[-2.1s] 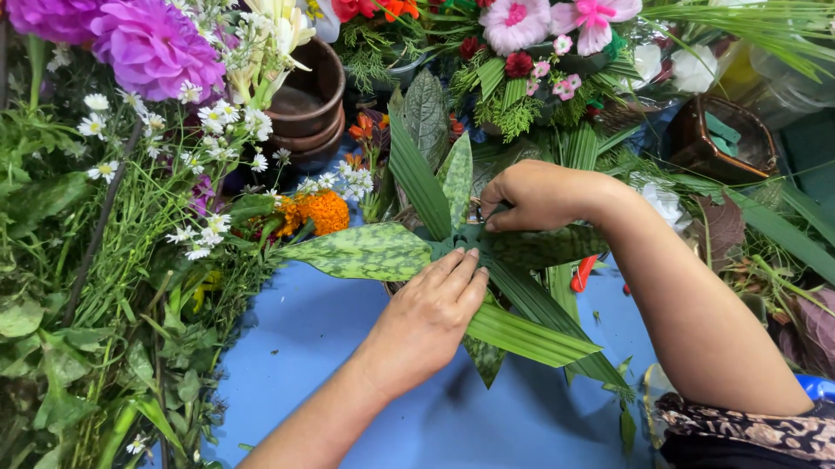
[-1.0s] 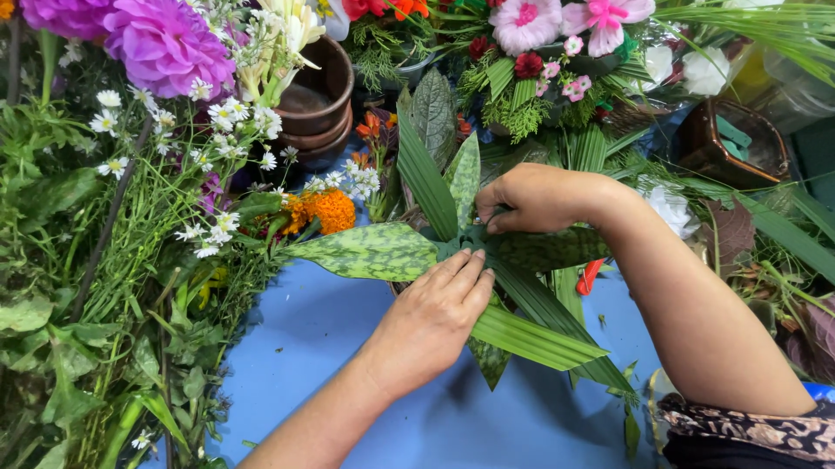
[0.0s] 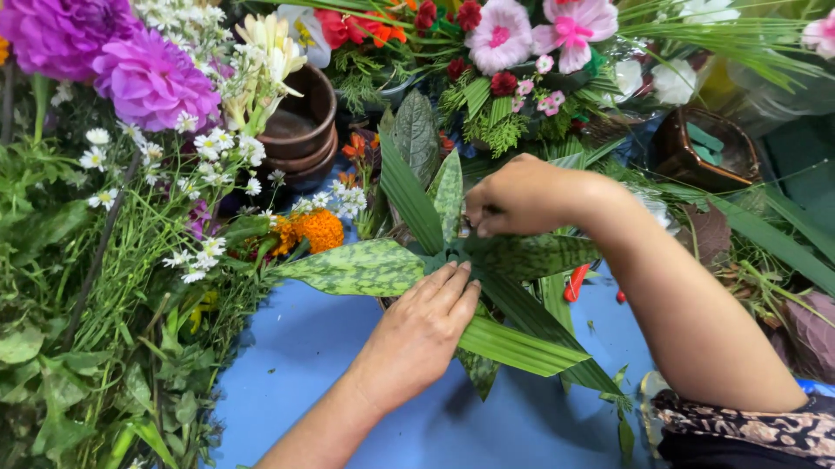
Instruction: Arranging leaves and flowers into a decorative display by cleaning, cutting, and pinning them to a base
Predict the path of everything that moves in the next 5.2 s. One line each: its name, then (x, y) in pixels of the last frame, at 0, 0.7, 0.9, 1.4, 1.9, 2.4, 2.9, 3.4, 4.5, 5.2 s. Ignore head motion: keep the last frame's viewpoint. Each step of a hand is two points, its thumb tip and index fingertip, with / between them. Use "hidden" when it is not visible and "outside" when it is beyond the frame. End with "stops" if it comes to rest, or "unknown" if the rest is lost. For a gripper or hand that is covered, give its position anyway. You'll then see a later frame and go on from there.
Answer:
dark green pleated palm leaf piece: (564, 164) (539, 175) (557, 167) (549, 169) (543, 171) (535, 171) (537, 169) (524, 167) (484, 209) (479, 231)
right hand: (485, 229)/(480, 228) (478, 240)/(477, 231) (491, 233)/(478, 227) (482, 241)/(472, 237) (479, 242)/(469, 239) (475, 244)/(476, 244) (473, 250)/(468, 237) (477, 239)/(471, 237) (502, 190)/(498, 179) (480, 236)/(471, 217)

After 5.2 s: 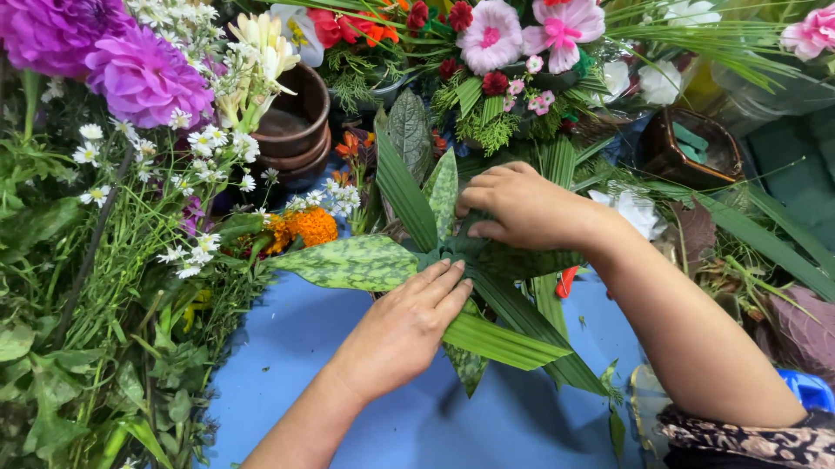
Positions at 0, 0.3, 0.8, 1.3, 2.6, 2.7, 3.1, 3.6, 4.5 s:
dark green pleated palm leaf piece: (472, 229) (475, 232) (491, 223) (486, 229) (486, 231) (485, 229) (513, 215) (552, 196) (529, 186)
right hand: (473, 234)/(464, 216) (477, 249)/(469, 234) (488, 236)/(483, 232) (484, 240)/(481, 237) (476, 245)/(478, 243) (474, 244)/(475, 241) (470, 245)/(469, 242) (466, 245)/(468, 244) (464, 250)/(469, 241)

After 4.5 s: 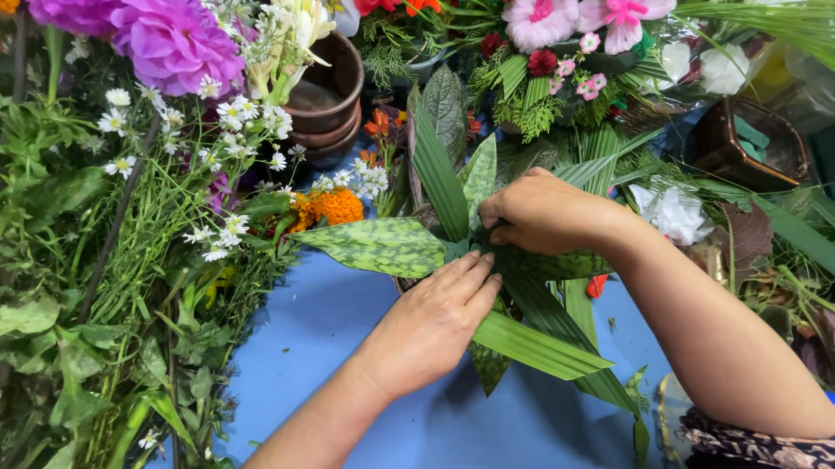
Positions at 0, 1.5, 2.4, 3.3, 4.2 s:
dark green pleated palm leaf piece: (571, 177) (555, 169) (526, 196) stops
light green pleated palm leaf piece: (535, 348) (535, 346) (530, 341) (414, 335) (414, 302)
wicker basket with floral foam and leaves: (467, 254) (470, 253) (475, 261) (483, 277) (473, 268)
left hand: (468, 311)/(499, 277) (466, 313)/(500, 277) (459, 316)/(499, 279) (402, 358)/(422, 320) (419, 331)/(415, 287)
right hand: (496, 242)/(501, 233) (495, 242)/(497, 233) (667, 196)/(654, 186) (573, 279)/(593, 294) (547, 295)/(545, 290)

